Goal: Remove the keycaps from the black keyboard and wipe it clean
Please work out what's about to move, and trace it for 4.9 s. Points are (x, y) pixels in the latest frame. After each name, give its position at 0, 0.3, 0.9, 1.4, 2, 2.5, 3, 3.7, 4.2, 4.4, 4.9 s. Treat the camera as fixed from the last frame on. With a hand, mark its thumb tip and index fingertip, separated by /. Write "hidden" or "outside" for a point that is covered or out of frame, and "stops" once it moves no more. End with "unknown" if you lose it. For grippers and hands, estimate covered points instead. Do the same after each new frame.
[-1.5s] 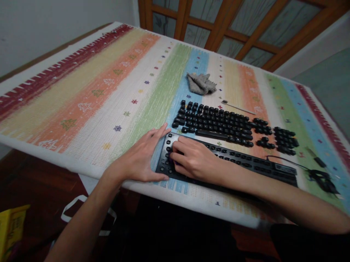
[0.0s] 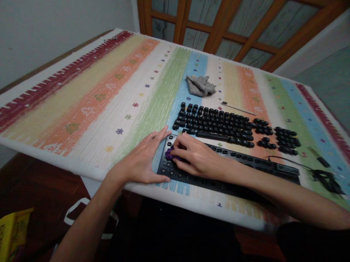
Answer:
purple cleaning cloth: (171, 155) (171, 154) (190, 154) (177, 157) (177, 157) (188, 154) (179, 156) (174, 165) (188, 165) (193, 169) (188, 156)
right hand: (174, 160)/(172, 159) (175, 159)/(175, 158) (190, 156)/(192, 157) (182, 163)/(178, 161) (180, 160)/(173, 159) (190, 155)/(187, 155) (184, 162)/(181, 160) (178, 175)/(177, 173) (191, 180)/(179, 175) (197, 186)/(183, 181) (197, 166)/(186, 158)

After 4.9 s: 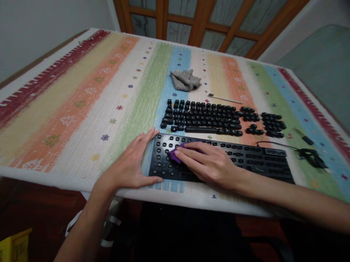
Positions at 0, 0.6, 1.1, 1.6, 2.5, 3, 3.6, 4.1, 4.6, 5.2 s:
purple cleaning cloth: (178, 154) (186, 151) (178, 147) (178, 148) (175, 141) (180, 142) (185, 146) (195, 149) (202, 150) (211, 150)
right hand: (188, 163)/(176, 157) (193, 155)/(183, 153) (187, 156)/(175, 154) (185, 157)/(178, 156) (181, 148)/(180, 153) (184, 138)/(176, 137) (191, 147)/(183, 145) (200, 149)/(195, 148) (210, 148)/(202, 148) (217, 150)/(209, 149)

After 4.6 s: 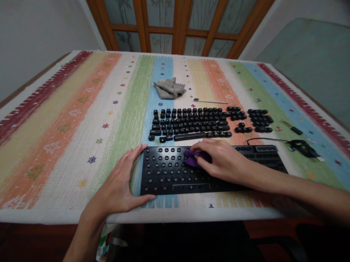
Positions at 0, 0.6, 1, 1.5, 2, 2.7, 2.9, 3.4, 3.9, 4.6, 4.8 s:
purple cleaning cloth: (192, 158) (201, 157) (203, 160) (233, 146) (202, 157) (213, 157) (223, 156) (246, 157) (259, 157) (251, 155) (241, 159)
left hand: (153, 195)/(144, 147) (152, 193)/(143, 147) (152, 192)/(143, 147) (152, 193)/(143, 147) (152, 193)/(143, 147) (151, 193)/(142, 147) (152, 193)/(143, 147) (151, 190)/(144, 147) (150, 190)/(142, 147) (149, 188)/(143, 147) (149, 187)/(142, 147)
right hand: (199, 156)/(192, 156) (207, 156)/(200, 155) (208, 162)/(198, 157) (233, 140)/(221, 140) (206, 157)/(198, 157) (215, 158)/(209, 157) (224, 156)/(218, 159) (243, 156)/(237, 158) (255, 155)/(249, 155) (248, 154)/(241, 154) (241, 159)/(232, 157)

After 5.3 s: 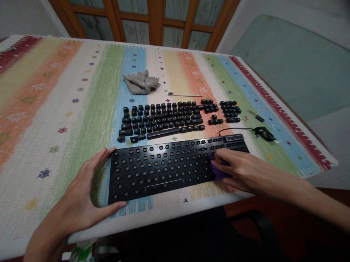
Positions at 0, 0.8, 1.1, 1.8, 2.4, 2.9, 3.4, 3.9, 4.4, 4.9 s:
purple cleaning cloth: (218, 170) (211, 154) (214, 165) (196, 151) (196, 157) (197, 157) (157, 166) (124, 175) (131, 173) (135, 172)
left hand: (122, 195)/(107, 151) (122, 196)/(106, 151) (122, 195)/(106, 150) (123, 194)/(107, 151) (123, 195)/(108, 151) (123, 195)/(108, 151) (125, 199)/(108, 152) (127, 201)/(108, 152) stops
right hand: (221, 175)/(217, 171) (216, 160)/(213, 162) (219, 169)/(219, 173) (198, 154)/(195, 153) (198, 160)/(196, 159) (200, 157)/(197, 155) (161, 163)/(153, 164) (128, 171)/(129, 175) (139, 171)/(128, 169) (142, 172)/(135, 170)

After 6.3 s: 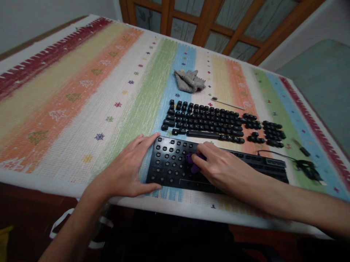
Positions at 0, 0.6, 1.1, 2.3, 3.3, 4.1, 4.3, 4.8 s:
purple cleaning cloth: (194, 162) (212, 157) (197, 161) (203, 163) (235, 155) (254, 169) (254, 170) (233, 174)
right hand: (201, 161)/(195, 164) (223, 158)/(207, 155) (205, 165)/(193, 162) (206, 165)/(197, 162) (244, 158)/(227, 152) (258, 170)/(249, 174) (258, 169)/(258, 176) (240, 176)/(224, 173)

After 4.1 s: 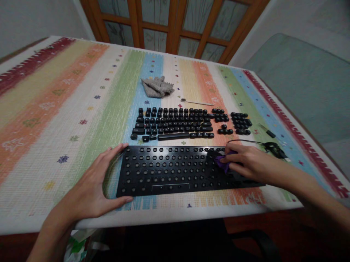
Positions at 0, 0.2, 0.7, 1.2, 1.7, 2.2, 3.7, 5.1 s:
purple cleaning cloth: (224, 161) (223, 162) (203, 170) (203, 167) (203, 171) (190, 175) (209, 172) (179, 176)
right hand: (227, 161)/(221, 166) (225, 160)/(228, 167) (208, 171)/(196, 171) (209, 169)/(196, 164) (208, 171)/(199, 172) (200, 174)/(188, 173) (211, 175)/(211, 178) (188, 181)/(175, 178)

